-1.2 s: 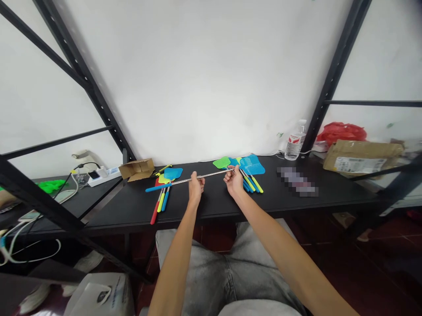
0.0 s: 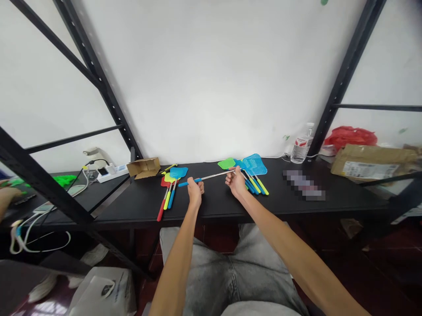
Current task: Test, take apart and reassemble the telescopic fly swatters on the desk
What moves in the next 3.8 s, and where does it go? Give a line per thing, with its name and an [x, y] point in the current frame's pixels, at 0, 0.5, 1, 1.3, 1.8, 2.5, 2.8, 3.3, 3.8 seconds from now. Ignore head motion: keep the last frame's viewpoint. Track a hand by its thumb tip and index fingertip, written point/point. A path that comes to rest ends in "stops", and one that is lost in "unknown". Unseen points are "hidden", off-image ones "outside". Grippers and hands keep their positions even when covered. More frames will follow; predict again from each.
blue telescopic fly swatter: [222, 174] [223, 175] [222, 174] [221, 173] [222, 174] [221, 169] [225, 168] [229, 169] [228, 166]
left hand: [194, 175]/[197, 185] [196, 177]/[195, 186] [195, 175]/[198, 186] [202, 173]/[207, 186] [208, 173]/[211, 184] [218, 179]/[218, 174] [219, 179]/[220, 175] [216, 178]/[220, 189] [218, 180]/[219, 188]
right hand: [241, 163]/[232, 170] [246, 164]/[236, 169] [238, 163]/[231, 172] [223, 167]/[217, 173] [215, 173]/[211, 178] [216, 173]/[215, 177] [218, 173]/[216, 173] [219, 174]/[220, 168] [221, 178]/[220, 168]

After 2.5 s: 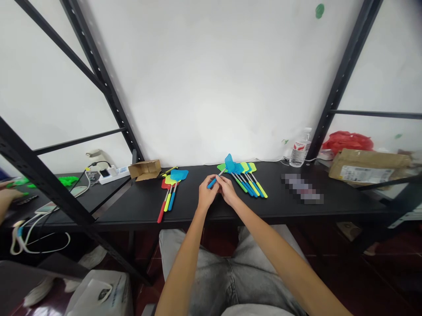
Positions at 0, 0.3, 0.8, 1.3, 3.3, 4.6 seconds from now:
blue telescopic fly swatter: [222, 172] [225, 171] [229, 172] [228, 169] [236, 173] [226, 172]
blue telescopic fly swatter: [175, 188] [175, 188] [175, 188] [175, 188] [175, 188] [199, 177]
left hand: [218, 182]/[218, 177] [219, 182]/[220, 178] [216, 180]/[220, 192] [218, 183]/[219, 191] [222, 185]/[223, 194] [198, 184]/[197, 179]
right hand: [216, 176]/[215, 180] [218, 175]/[216, 176] [219, 177]/[220, 171] [221, 181]/[220, 171] [238, 172]/[239, 168] [215, 178]/[212, 181]

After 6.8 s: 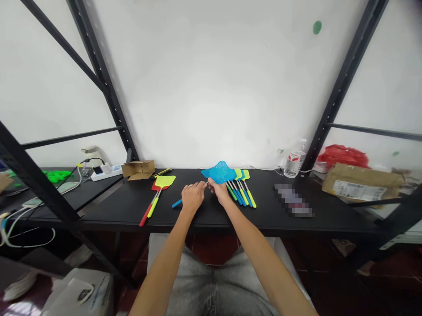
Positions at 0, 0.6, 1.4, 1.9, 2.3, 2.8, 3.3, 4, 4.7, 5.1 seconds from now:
right hand: [208, 179]/[210, 182] [213, 176]/[214, 181] [208, 182]/[208, 185] [209, 180]/[207, 182] [210, 179]/[207, 180] [212, 179]/[207, 180] [207, 183]/[204, 186] [208, 183]/[209, 184] [219, 174]/[219, 180] [208, 183]/[207, 185]

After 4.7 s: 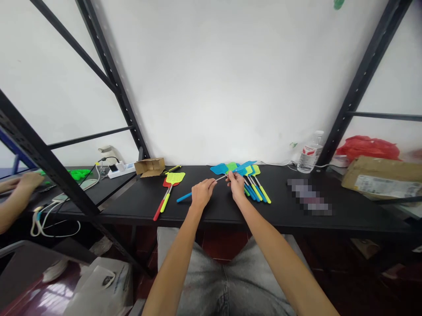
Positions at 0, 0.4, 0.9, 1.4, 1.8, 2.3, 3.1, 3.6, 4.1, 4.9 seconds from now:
blue telescopic fly swatter: [217, 180] [218, 180] [219, 178] [219, 179] [222, 178] [225, 176] [226, 175] [225, 175] [226, 174] [234, 173]
left hand: [215, 182]/[215, 181] [215, 183]/[215, 181] [215, 182]/[215, 180] [213, 183]/[214, 181] [216, 183]/[216, 181] [216, 183]/[216, 181] [215, 183]/[215, 181] [204, 185]/[204, 184] stops
right hand: [229, 170]/[228, 176] [217, 179]/[216, 181] [225, 172]/[223, 176] [217, 179]/[215, 180] [218, 177]/[218, 180] [226, 171]/[224, 176] [222, 174]/[220, 179] [230, 170]/[227, 175] [220, 175]/[218, 177] [220, 174]/[218, 180]

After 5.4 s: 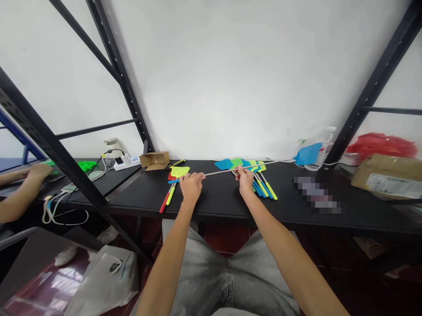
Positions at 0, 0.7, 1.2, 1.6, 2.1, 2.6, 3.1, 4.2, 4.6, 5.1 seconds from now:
blue telescopic fly swatter: [244, 168] [245, 168] [239, 170] [242, 170] [250, 168] [249, 166] [244, 169] [237, 169] [235, 172] [234, 173]
left hand: [203, 176]/[204, 176] [194, 177]/[196, 175] [183, 179]/[187, 176] [183, 181]/[186, 177] [198, 179]/[199, 177] [204, 180]/[205, 177] [206, 178]/[207, 177] [212, 182]/[213, 179] [209, 181]/[210, 179] [213, 182]/[213, 181]
right hand: [238, 164]/[235, 170] [234, 166]/[231, 171] [239, 165]/[233, 171] [239, 165]/[234, 170] [239, 165]/[235, 170] [230, 168]/[224, 172] [229, 167]/[224, 172] [218, 175]/[211, 179] [223, 172]/[219, 174] [216, 178]/[215, 179]

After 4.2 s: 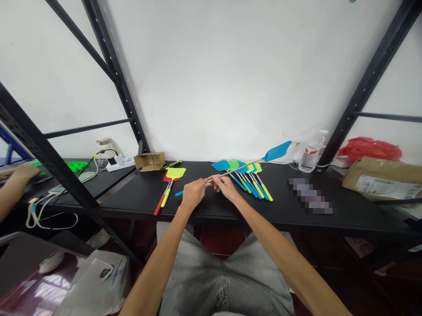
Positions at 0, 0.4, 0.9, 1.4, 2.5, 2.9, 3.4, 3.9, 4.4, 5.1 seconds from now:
blue telescopic fly swatter: [233, 170] [231, 173] [231, 174] [225, 171] [216, 176] [217, 175] [207, 178] [206, 179] [208, 177] [233, 174]
left hand: [208, 183]/[209, 180] [206, 182]/[206, 180] [209, 184]/[210, 183] [205, 182]/[205, 181] [207, 183]/[207, 182] [205, 182]/[205, 183] [203, 182]/[203, 183] [204, 181]/[204, 182] [206, 183]/[206, 179] [224, 180]/[223, 180]
right hand: [214, 177]/[208, 180] [219, 173]/[216, 175] [212, 180]/[211, 181] [234, 166]/[229, 170] [220, 172]/[217, 173] [243, 163]/[242, 176] [223, 171]/[231, 180] [216, 177]/[222, 181] [222, 171]/[225, 180] [223, 172]/[219, 172]

